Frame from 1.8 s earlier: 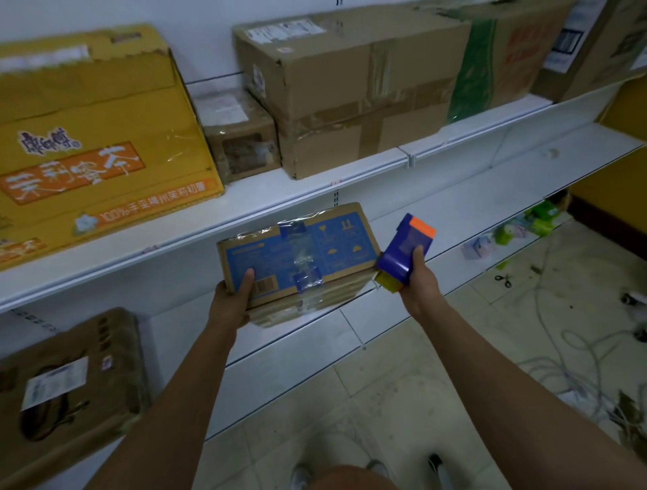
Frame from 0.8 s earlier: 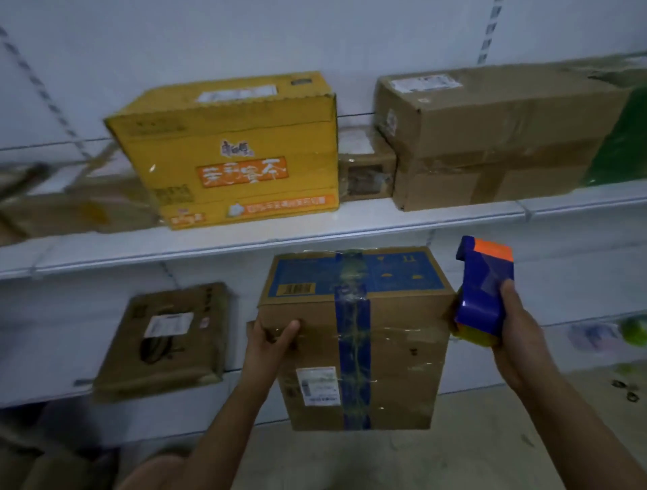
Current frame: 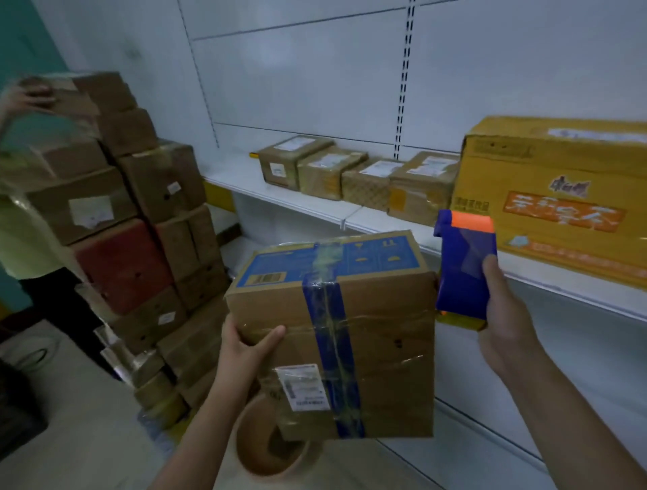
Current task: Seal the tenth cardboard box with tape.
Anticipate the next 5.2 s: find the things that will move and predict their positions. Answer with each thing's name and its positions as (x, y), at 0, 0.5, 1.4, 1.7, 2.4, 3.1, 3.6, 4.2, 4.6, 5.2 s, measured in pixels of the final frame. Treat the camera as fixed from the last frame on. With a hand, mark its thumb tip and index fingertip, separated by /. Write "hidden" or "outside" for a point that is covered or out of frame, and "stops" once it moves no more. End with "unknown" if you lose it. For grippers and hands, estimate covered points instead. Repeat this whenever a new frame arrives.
cardboard box with blue tape stripe: (339, 335) (276, 218) (301, 226) (267, 218) (219, 171) (223, 173) (216, 180) (164, 94) (192, 71) (187, 98)
blue and orange tape dispenser: (465, 268) (430, 160) (428, 206) (412, 202) (368, 180) (363, 161) (354, 158) (304, 118) (275, 74) (268, 96)
left hand: (282, 327)/(246, 301) (264, 217)/(243, 196) (288, 185)/(286, 206) (248, 187)/(266, 209) (208, 172)/(233, 164) (214, 178)/(242, 192) (208, 181)/(221, 195) (157, 105)/(184, 128) (182, 82)/(201, 114) (187, 91)/(196, 121)
right hand: (486, 256)/(460, 261) (446, 144)/(431, 148) (444, 201)/(428, 206) (426, 195)/(416, 194) (374, 168)/(358, 178) (357, 163)/(352, 184) (357, 151)/(347, 167) (308, 119)/(303, 138) (276, 73)/(274, 88) (273, 97)/(267, 111)

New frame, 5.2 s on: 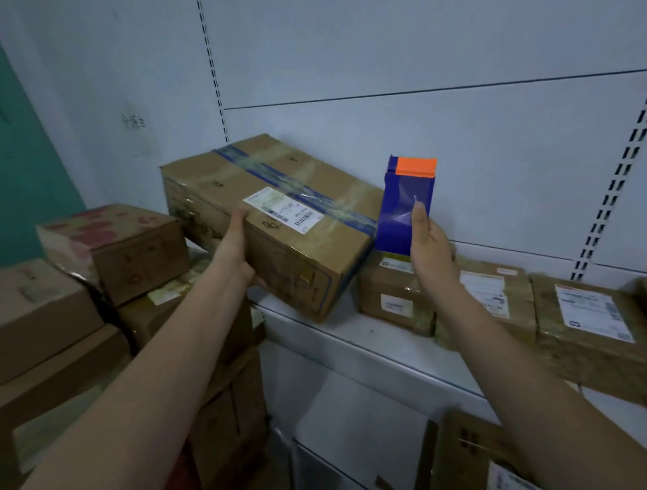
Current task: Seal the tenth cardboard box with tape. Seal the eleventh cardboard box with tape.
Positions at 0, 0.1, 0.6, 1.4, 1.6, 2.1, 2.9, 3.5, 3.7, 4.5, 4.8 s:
cardboard box with blue tape stripe: (275, 217) (277, 223) (263, 221) (270, 216) (274, 217) (271, 230) (288, 256) (299, 308) (299, 308) hidden hidden
blue and orange tape dispenser: (406, 204) (404, 212) (388, 226) (375, 240) (361, 248) (353, 258) (375, 268) (467, 389) outside outside outside
flat cardboard box with black pot print: (475, 455) (475, 455) (475, 455) (475, 455) (475, 455) (475, 455) (475, 455) (475, 455) (475, 455) outside outside
left hand: (259, 195)/(260, 235) (263, 197)/(261, 236) (260, 201)/(259, 240) (252, 207)/(261, 237) (246, 217)/(260, 242) (245, 228)/(257, 253) (298, 261)/(246, 268) (402, 431)/(404, 403) outside outside outside
right hand: (421, 207)/(399, 226) (419, 213)/(400, 231) (401, 227)/(383, 243) (386, 247)/(369, 256) (369, 256)/(359, 276) (362, 270)/(352, 278) (389, 268)/(371, 282) (486, 394)/(468, 400) outside outside outside

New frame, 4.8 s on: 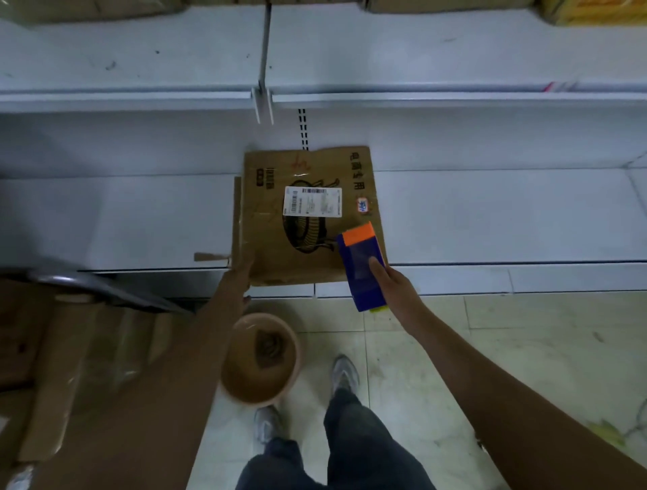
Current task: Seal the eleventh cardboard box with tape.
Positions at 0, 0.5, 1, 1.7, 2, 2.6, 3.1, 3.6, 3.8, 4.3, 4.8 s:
blue and orange tape dispenser: (363, 267) (389, 281) (453, 351) (576, 284) (532, 265) (542, 247) (480, 270) (476, 269) (471, 267) (477, 273) (482, 262)
flat cardboard box with black pot print: (308, 215) (283, 233) (317, 324) (394, 304) (407, 296) (392, 279) (406, 276) (409, 277) (407, 276) (411, 277) (416, 294)
left hand: (255, 251)/(250, 268) (240, 272)/(230, 265) (270, 300)/(262, 303) (321, 303)/(312, 293) (331, 297)/(330, 230) (366, 327)/(395, 263) (386, 303)/(400, 253) (348, 242)/(356, 231) (311, 225)/(304, 200) (379, 242)/(372, 225) (352, 299)/(357, 273)
right hand: (369, 260)/(364, 274) (402, 277)/(381, 284) (482, 353)/(443, 345) (617, 281)/(563, 284) (565, 255)/(520, 265) (583, 239)/(528, 261) (530, 248)/(474, 265) (515, 239)/(469, 255) (507, 241)/(464, 252) (511, 246)/(465, 259) (539, 228)/(471, 248)

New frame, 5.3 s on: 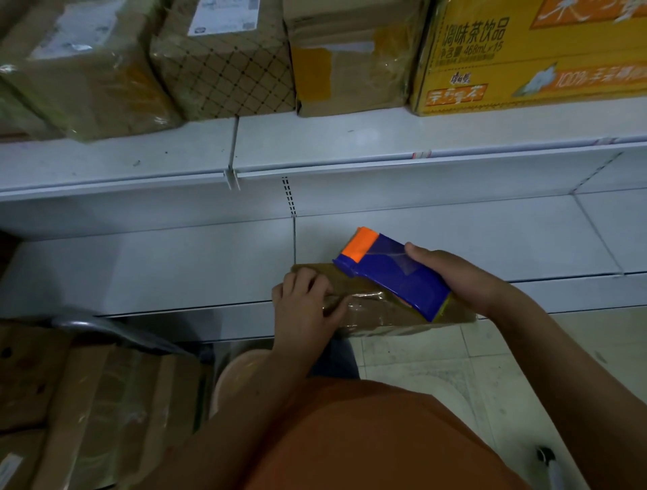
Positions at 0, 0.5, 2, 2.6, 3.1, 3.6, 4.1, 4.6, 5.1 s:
blue and orange tape dispenser: (392, 273) (382, 264) (385, 275) (388, 272) (394, 270) (441, 283) (396, 278) (405, 290) (482, 311)
flat cardboard box with black pot print: (374, 306) (377, 299) (390, 304) (398, 302) (402, 301) (352, 288) (325, 283) (318, 280) (315, 280)
left hand: (343, 297)/(328, 297) (340, 300)/(321, 281) (285, 292)/(287, 296) (315, 278)/(294, 252) (343, 322)/(341, 246) (294, 316)/(294, 230) (325, 313)/(319, 231) (315, 312)/(320, 243) (303, 308)/(312, 237)
right hand: (406, 243)/(392, 269) (387, 233)/(381, 265) (376, 259)/(389, 277) (375, 256)/(390, 270) (387, 262)/(403, 273) (437, 282)/(456, 289) (378, 270)/(400, 281) (394, 280)/(417, 295) (464, 301)/(495, 321)

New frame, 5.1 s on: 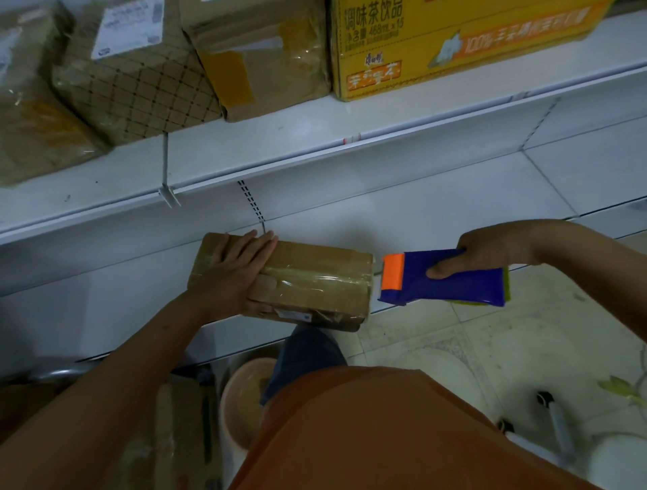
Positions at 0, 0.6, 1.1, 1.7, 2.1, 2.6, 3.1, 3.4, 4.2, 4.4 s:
blue and orange tape dispenser: (443, 278) (433, 277) (432, 299) (403, 300) (435, 266) (409, 292) (409, 259) (415, 264) (425, 272) (451, 288)
flat cardboard box with black pot print: (283, 280) (289, 278) (295, 275) (299, 270) (347, 268) (344, 270) (374, 259) (374, 216) stops
left hand: (278, 310)/(274, 239) (358, 315)/(361, 237) (358, 324)/(358, 247) (362, 291)/(373, 234) (366, 205)/(344, 171) (362, 190)/(324, 180) (381, 217)/(395, 197) (369, 252)/(391, 232) (357, 218)/(362, 214) (330, 219)/(332, 218)
right hand: (423, 271)/(457, 284) (410, 273)/(441, 279) (413, 294)/(453, 300) (396, 292)/(423, 311) (433, 257)/(441, 293) (411, 301)/(410, 324) (404, 281)/(424, 291) (412, 280)/(423, 291) (430, 295)/(440, 281) (458, 303)/(475, 305)

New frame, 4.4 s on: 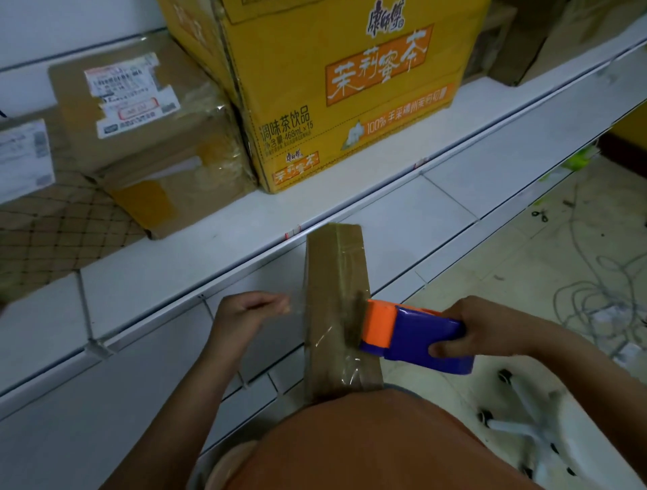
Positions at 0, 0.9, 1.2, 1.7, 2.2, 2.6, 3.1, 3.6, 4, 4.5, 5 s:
blue and orange tape dispenser: (417, 334) (414, 281) (411, 309) (392, 322) (365, 325) (350, 323) (358, 319) (405, 319) (408, 318) (404, 313) (445, 293)
flat cardboard box with black pot print: (339, 311) (325, 277) (312, 286) (312, 286) (312, 286) (312, 286) (309, 282) (323, 278) (313, 281) (323, 277) (379, 277)
left hand: (285, 300)/(288, 297) (306, 250)/(310, 249) (277, 283)/(282, 285) (276, 309)/(279, 312) (276, 313)/(285, 308) (267, 298)/(265, 274) (298, 316)/(309, 275) (311, 306)/(319, 274) (298, 303)/(296, 270) (343, 299)/(285, 247) (356, 339)/(311, 263)
right hand: (428, 348)/(442, 345) (421, 293)/(427, 289) (417, 316)/(434, 319) (394, 328)/(403, 324) (366, 335)/(375, 324) (352, 335)/(359, 319) (355, 322)/(368, 323) (392, 318)/(426, 317) (397, 314)/(426, 320) (396, 310)/(426, 321) (442, 281)/(448, 305)

